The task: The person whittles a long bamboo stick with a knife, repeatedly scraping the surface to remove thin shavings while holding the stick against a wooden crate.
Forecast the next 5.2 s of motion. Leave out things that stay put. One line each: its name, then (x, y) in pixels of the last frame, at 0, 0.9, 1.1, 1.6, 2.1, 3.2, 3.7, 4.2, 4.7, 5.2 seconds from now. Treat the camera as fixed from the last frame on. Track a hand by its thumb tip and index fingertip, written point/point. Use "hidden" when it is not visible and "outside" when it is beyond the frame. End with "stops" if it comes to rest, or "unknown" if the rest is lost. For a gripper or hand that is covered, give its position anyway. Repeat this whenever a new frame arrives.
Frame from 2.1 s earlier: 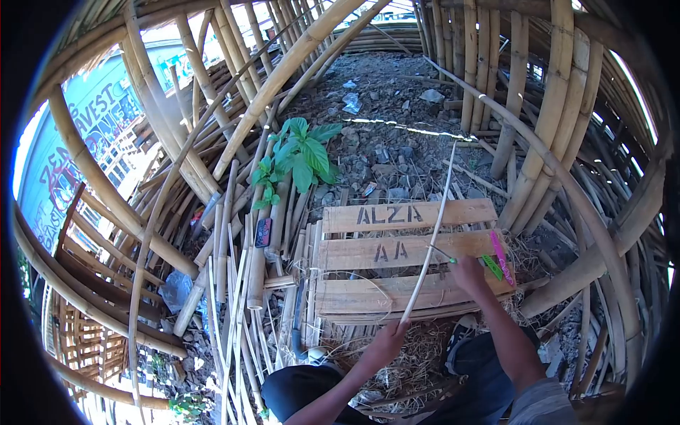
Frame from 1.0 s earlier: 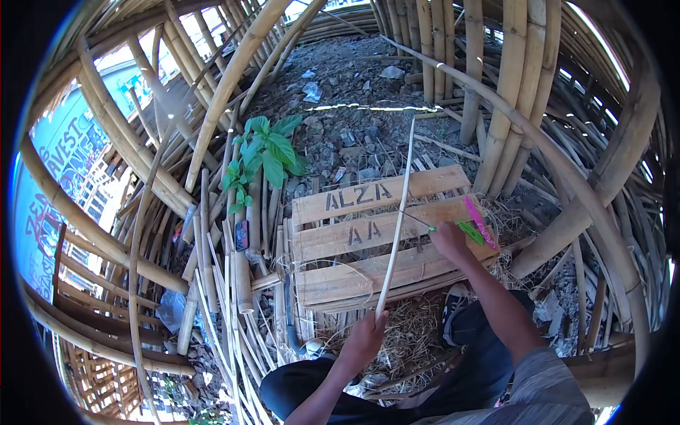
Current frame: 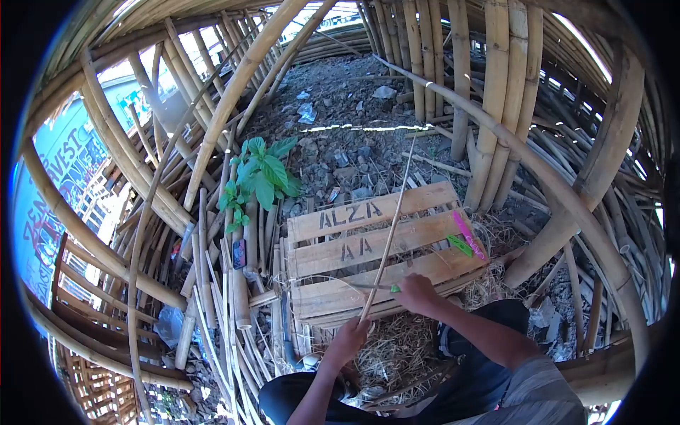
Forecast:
knife with green handle: (380, 287) (382, 280) (383, 267) (390, 268) (403, 247) (391, 288) (389, 284) (390, 276) (398, 257) (383, 262)
left hand: (370, 318)/(366, 334) (372, 329)/(367, 338) (373, 328)/(363, 334) (380, 324)/(372, 332) (379, 329)/(368, 335) (382, 324)/(374, 327) (378, 321)/(374, 328) (380, 322)/(372, 328) (381, 325)/(371, 332) (376, 326)/(371, 332)
right hand: (395, 290)/(405, 289) (393, 284)/(403, 284) (394, 275)/(402, 277) (405, 272)/(409, 272) (409, 261)/(416, 262) (399, 290)/(408, 291) (397, 285)/(407, 283) (396, 282)/(406, 283) (404, 262)/(412, 264) (397, 268)/(406, 269)

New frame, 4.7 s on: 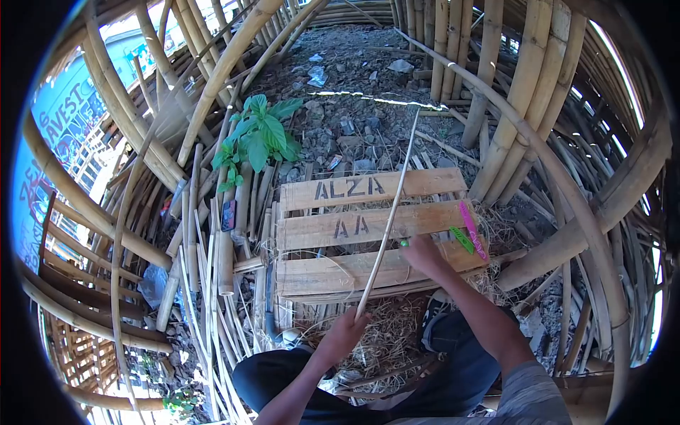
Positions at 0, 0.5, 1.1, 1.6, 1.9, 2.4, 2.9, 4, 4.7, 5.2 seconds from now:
knife with green handle: (395, 242) (379, 246) (372, 256) (369, 265) (382, 239) (381, 248) (412, 230) (410, 220) (376, 251) (368, 269)
left hand: (368, 316)/(357, 321) (362, 316)/(356, 322) (360, 317)/(352, 322) (362, 316)/(355, 326) (366, 319)/(359, 323) (366, 318)/(360, 329) (362, 316)/(356, 328) (365, 318)/(357, 326) (370, 304)/(357, 308) (365, 315)/(354, 317)
right hand: (401, 249)/(410, 252) (394, 255)/(403, 257) (393, 270)/(397, 271) (392, 272)/(398, 272) (396, 253)/(402, 257) (398, 261)/(404, 262) (425, 243)/(433, 245) (417, 239)/(422, 240) (393, 258)/(399, 256) (395, 267)/(401, 266)

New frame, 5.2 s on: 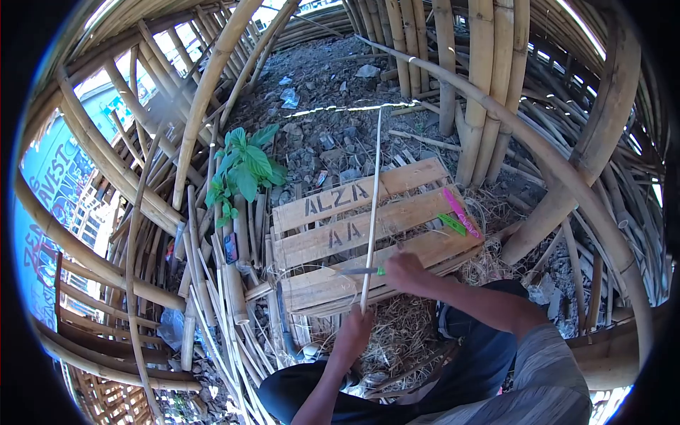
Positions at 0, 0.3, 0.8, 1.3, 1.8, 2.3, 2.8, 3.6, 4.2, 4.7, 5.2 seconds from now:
knife with green handle: (367, 271) (397, 220) (376, 262) (363, 289) (378, 255) (375, 244) (382, 234) (384, 227) (368, 256) (389, 226) (380, 253)
right hand: (391, 264)/(397, 262) (410, 230)/(418, 230) (392, 262)/(401, 262) (387, 279)/(392, 276) (393, 266)/(399, 266) (390, 256)/(398, 256) (397, 250)/(402, 250) (398, 241)/(403, 241) (385, 259)/(391, 257) (400, 242)/(406, 243) (391, 257)/(399, 257)

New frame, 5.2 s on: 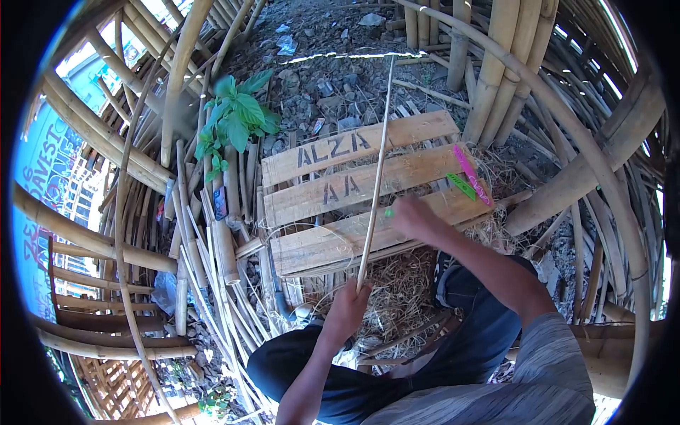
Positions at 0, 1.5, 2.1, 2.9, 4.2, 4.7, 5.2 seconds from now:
long thin bamboo stick: (379, 173) (382, 168) (385, 160) (379, 167) stops
knife with green handle: (380, 212) (403, 171) (388, 187) (363, 237) (373, 200) (391, 182) (393, 172)
left hand: (368, 286)/(361, 294) (364, 282)/(356, 292) (364, 275)/(359, 284) (368, 282)/(357, 285) (366, 291)/(353, 290) (363, 292)/(350, 295) (352, 285)/(351, 300)
right hand: (393, 218)/(402, 219) (416, 183)/(427, 182) (399, 199)/(409, 201) (380, 229)/(395, 226) (383, 214)/(399, 209) (392, 191)/(408, 196) (405, 178)/(417, 186)

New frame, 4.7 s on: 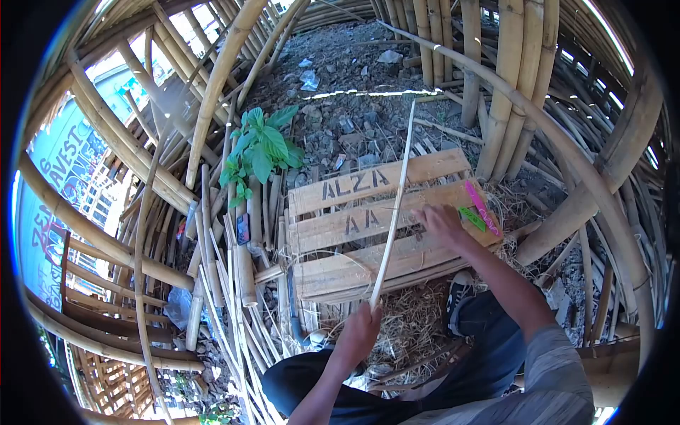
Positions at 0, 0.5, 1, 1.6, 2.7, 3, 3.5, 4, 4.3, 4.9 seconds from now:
knife with green handle: (408, 215) (409, 206) (379, 261) (398, 212) (398, 214) (411, 206) (423, 204) (383, 252) (392, 233) (403, 219)
right hand: (408, 223)/(423, 228) (420, 211)/(432, 219) (393, 259)/(413, 264) (404, 227)/(421, 232) (404, 228)/(425, 234) (415, 219)/(430, 226) (427, 213)/(449, 224) (398, 246)/(416, 247) (402, 239)/(425, 241) (408, 223)/(431, 228)

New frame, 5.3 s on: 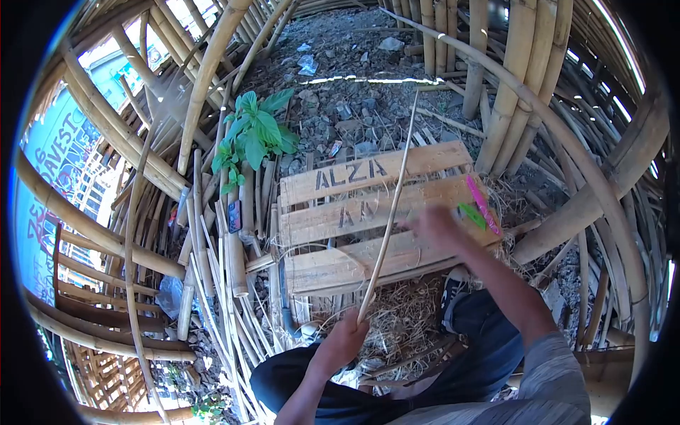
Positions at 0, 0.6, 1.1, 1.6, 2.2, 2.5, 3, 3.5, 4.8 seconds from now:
long thin bamboo stick: (394, 206) (391, 219) (395, 214) (401, 209) (403, 203) (401, 206) (402, 205) (404, 201) (417, 203)
knife with green handle: (395, 222) (423, 185) (422, 181) (402, 203) (411, 189) (390, 236) (398, 220) (418, 192) (395, 212)
left hand: (367, 320)/(360, 325) (368, 328)/(363, 336) (368, 317)/(363, 325) (374, 316)/(365, 324) (373, 313)/(364, 316) (371, 315)/(363, 317) (374, 316)/(366, 321) (376, 314)/(369, 318) (403, 323)/(387, 316)
right hand: (404, 226)/(423, 229) (424, 193)/(438, 201) (427, 186)/(448, 202) (409, 211)/(432, 218) (417, 198)/(438, 207) (400, 240)/(421, 235) (408, 227)/(427, 229) (424, 199)/(438, 203) (408, 235)/(408, 229)

